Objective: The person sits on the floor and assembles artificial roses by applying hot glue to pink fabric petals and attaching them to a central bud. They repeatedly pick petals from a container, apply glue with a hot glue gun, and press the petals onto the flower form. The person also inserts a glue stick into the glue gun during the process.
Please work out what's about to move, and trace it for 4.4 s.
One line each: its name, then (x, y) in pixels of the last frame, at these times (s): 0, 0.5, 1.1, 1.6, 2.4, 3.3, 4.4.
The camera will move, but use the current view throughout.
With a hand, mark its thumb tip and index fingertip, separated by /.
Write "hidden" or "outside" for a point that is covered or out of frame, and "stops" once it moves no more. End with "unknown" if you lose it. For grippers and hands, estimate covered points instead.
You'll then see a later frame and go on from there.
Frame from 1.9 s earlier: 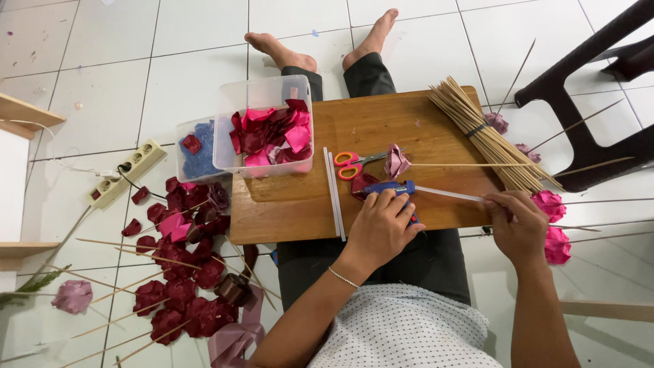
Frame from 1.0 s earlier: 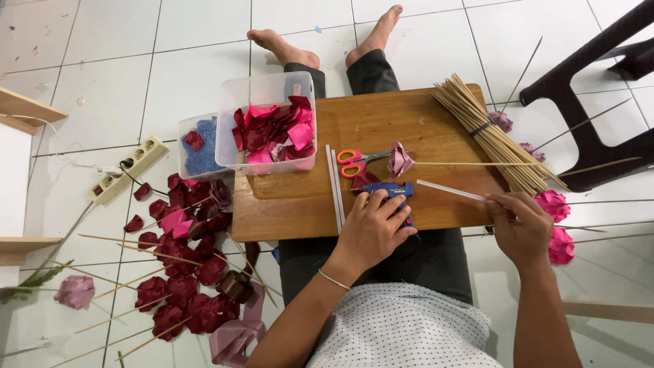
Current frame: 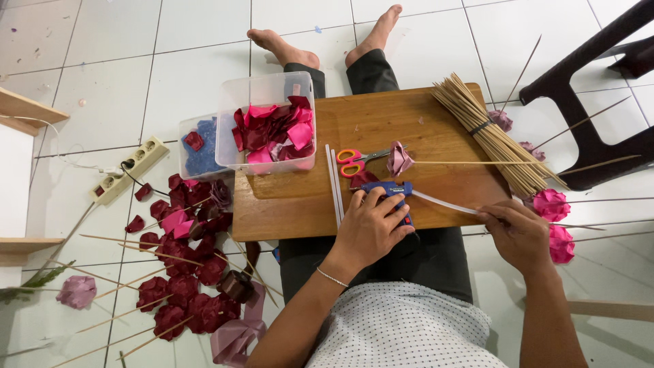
blue hot glue gun: (392, 189) (392, 189) (392, 189) (392, 189) (389, 190) (382, 189) (379, 189)
long translucent glue stick: (451, 205) (451, 200) (450, 202) (450, 203) (439, 190) (440, 196) (439, 180)
left hand: (413, 228)/(405, 209) (413, 228)/(406, 208) (413, 228)/(406, 208) (413, 229)/(406, 207) (413, 232)/(405, 208) (405, 233)/(398, 207) (400, 223)/(386, 217)
right hand: (478, 216)/(480, 210) (483, 210)/(483, 206) (478, 214)/(480, 208) (479, 217)/(480, 210) (430, 191)/(434, 181) (423, 191)/(426, 190) (396, 207)/(400, 202)

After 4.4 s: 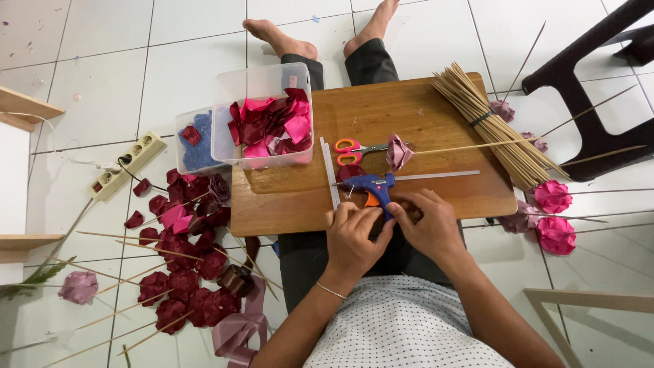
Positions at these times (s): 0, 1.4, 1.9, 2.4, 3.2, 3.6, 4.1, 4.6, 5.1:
blue hot glue gun: (376, 185) (417, 179) (418, 180) (419, 179) (415, 206) (399, 212) (407, 203) (404, 202) (421, 190)
long translucent glue stick: (437, 175) (475, 187) (479, 198) (478, 198) (513, 263) (503, 260) (510, 254) (509, 252) (522, 238)
mauve fabric petal: hidden hidden (275, 129) (259, 112) (349, 177) (349, 176) (350, 180) (360, 188) (363, 190)
left hand: (397, 220)/(383, 214) (294, 145)/(276, 123) (259, 130)/(268, 123) (256, 114)/(256, 110) (349, 183)/(342, 177) (345, 182)/(341, 174) (348, 185)/(343, 176) (355, 193)/(354, 182) (358, 194)/(356, 183)
right hand: (393, 203)/(397, 198) (409, 195)/(405, 194) (410, 195)/(401, 185) (410, 196)/(399, 187) (407, 217)/(408, 207) (391, 219)/(403, 215) (397, 209)/(411, 209) (394, 209)/(411, 211) (414, 197)/(423, 205)

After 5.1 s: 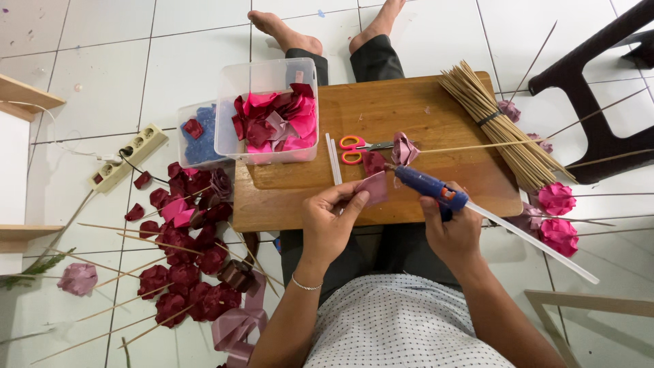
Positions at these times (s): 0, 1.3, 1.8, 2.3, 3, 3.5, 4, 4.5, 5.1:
blue hot glue gun: (434, 189) (399, 193) stops
long translucent glue stick: (533, 240) (425, 180) (425, 180) (425, 180) (425, 180) (425, 180) (425, 180) (425, 180) (464, 172)
mauve fabric rose on a skewer: (404, 149) (476, 185) (473, 205) (458, 204) (463, 210) (444, 215) (454, 197) (376, 152) (381, 152)
mauve fabric petal: (372, 188) (362, 179) (413, 189) (419, 193) hidden hidden hidden hidden hidden
left hand: (367, 192)/(365, 181) (345, 190)/(342, 184) (398, 197)/(392, 204) (410, 199)/(409, 204) (378, 186)/(402, 173) (291, 172)/(417, 125) (261, 195)/(356, 129) (287, 132)/(279, 120) (286, 133)/(273, 121)
right hand: (423, 196)/(431, 205) (469, 177)/(478, 177) (499, 197)/(462, 186) (465, 201)/(456, 183) (483, 207)/(462, 194) (484, 219)/(444, 192) (452, 175)/(449, 174) (397, 150)/(394, 143) (416, 200)/(431, 195)

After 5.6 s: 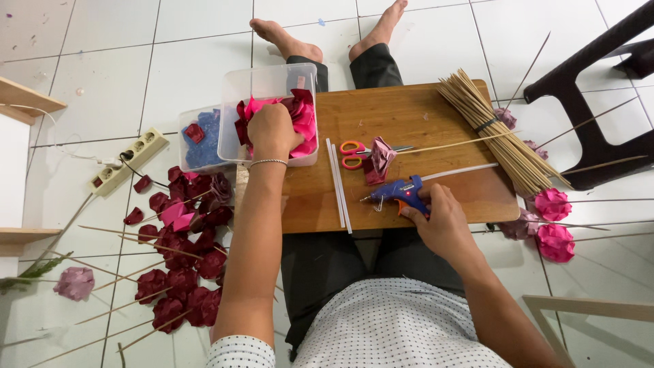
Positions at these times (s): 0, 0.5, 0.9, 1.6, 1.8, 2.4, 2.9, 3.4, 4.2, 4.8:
blue hot glue gun: (405, 192) (406, 191) (424, 187) (447, 184) (445, 185) (413, 209) (411, 205) (419, 193) (416, 200) (404, 184)
long translucent glue stick: (460, 171) (458, 163) (473, 169) (523, 213) (523, 220) (519, 268) (518, 262) (527, 253) (522, 261) (468, 167)
mauve fabric petal: hidden hidden (271, 111) (273, 132) (282, 127) (357, 168) (356, 168) (365, 177) (367, 182) (345, 174)
left hand: (293, 139)/(282, 123) (287, 135)/(285, 125) (269, 120)/(269, 111) (274, 125)/(257, 102) (280, 119)/(272, 109) (350, 180)/(347, 171) (348, 180)/(346, 172) (358, 184)/(358, 176) (361, 187)/(362, 178) (335, 183)/(334, 176)
right hand: (404, 210)/(421, 198) (409, 206)/(425, 196) (427, 200)/(438, 194) (433, 199)/(432, 193) (437, 193)/(427, 196) (403, 214)/(415, 213) (404, 209)/(417, 211) (410, 200)/(428, 208) (415, 207)/(425, 209) (413, 189)/(431, 191)

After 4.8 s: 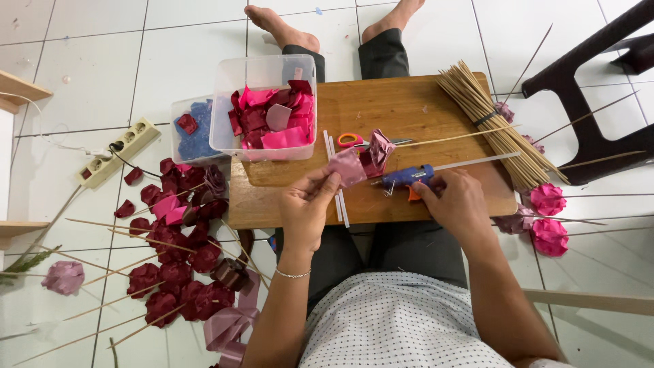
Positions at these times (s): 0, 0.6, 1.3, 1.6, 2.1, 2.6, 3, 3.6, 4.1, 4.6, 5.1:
blue hot glue gun: (413, 178) (393, 184) (393, 184) (393, 184) (393, 184) (393, 184) (393, 184) (393, 184) (393, 184) (408, 175) (433, 197)
long translucent glue stick: (476, 160) (498, 161) (498, 161) (498, 161) (498, 161) (498, 161) (498, 161) (498, 161) (498, 161) (467, 150) (522, 274)
mauve fabric rose on a skewer: (380, 149) (386, 140) (460, 185) (454, 186) (446, 191) (422, 205) (419, 210) (358, 159) (335, 154) stops
mauve fabric petal: (347, 167) (327, 162) (411, 179) (412, 183) hidden hidden hidden hidden hidden hidden hidden
mauve fabric petal: (277, 117) (277, 117) (277, 117) (277, 117) (277, 117) (277, 117) (277, 117) (281, 113) (283, 111) (335, 156) (359, 165)
left hand: (338, 176)/(336, 169) (318, 170)/(316, 165) (402, 185)/(403, 187) (414, 189)/(415, 186) (389, 190)/(388, 171) (311, 164)/(405, 123) (288, 163)/(401, 119) (279, 119)/(277, 105) (271, 107)/(271, 102) (326, 157)/(321, 138) (353, 173)/(346, 157)
right hand: (415, 183)/(433, 186) (411, 145)/(411, 141) (493, 175)/(456, 168) (468, 178)/(447, 177) (464, 169)/(433, 169) (464, 181)/(417, 186) (466, 201)/(424, 186) (393, 149)/(392, 147) (395, 161)/(399, 156) (423, 198)/(434, 180) (433, 210)/(428, 195)

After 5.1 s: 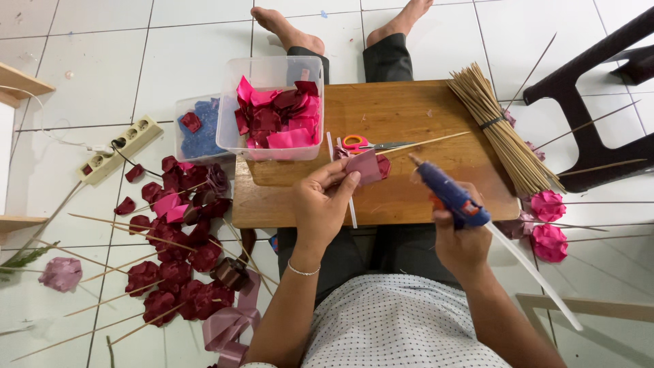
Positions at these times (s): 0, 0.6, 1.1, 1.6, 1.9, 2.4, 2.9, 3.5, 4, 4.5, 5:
blue hot glue gun: (453, 195) (416, 205) (421, 203) (421, 200) (426, 193) (424, 188) (437, 177) (415, 177) (416, 194) (416, 194) hidden
long translucent glue stick: (534, 274) (518, 265) (526, 259) (523, 258) (527, 253) (528, 250) (539, 233) (489, 166) (477, 167) stops
mauve fabric rose on a skewer: (342, 152) (342, 152) (342, 152) (342, 152) (342, 152) (342, 152) (342, 152) (342, 152) (328, 162) (483, 191) (472, 206)
mauve fabric petal: (364, 167) (367, 166) (367, 166) (365, 167) (370, 169) (376, 175) (377, 177) (337, 169) (311, 167) (396, 179) (411, 183)
left hand: (359, 174)/(352, 158) (361, 171)/(356, 157) (362, 171)/(357, 156) (359, 171)/(354, 156) (363, 175)/(359, 159) (370, 180)/(369, 165) (370, 180)/(368, 166) (327, 176)/(326, 169) (302, 175)/(300, 170) (379, 191)/(373, 196) (407, 197)/(409, 196)
right hand: (437, 213)/(432, 198) (402, 211)/(417, 212) (405, 208)/(422, 213) (409, 206)/(426, 212) (413, 201)/(431, 207) (408, 194)/(428, 201) (425, 183)/(439, 193) (412, 183)/(436, 185) (355, 162)/(355, 158) (495, 177)/(485, 186) (454, 190)/(452, 189)

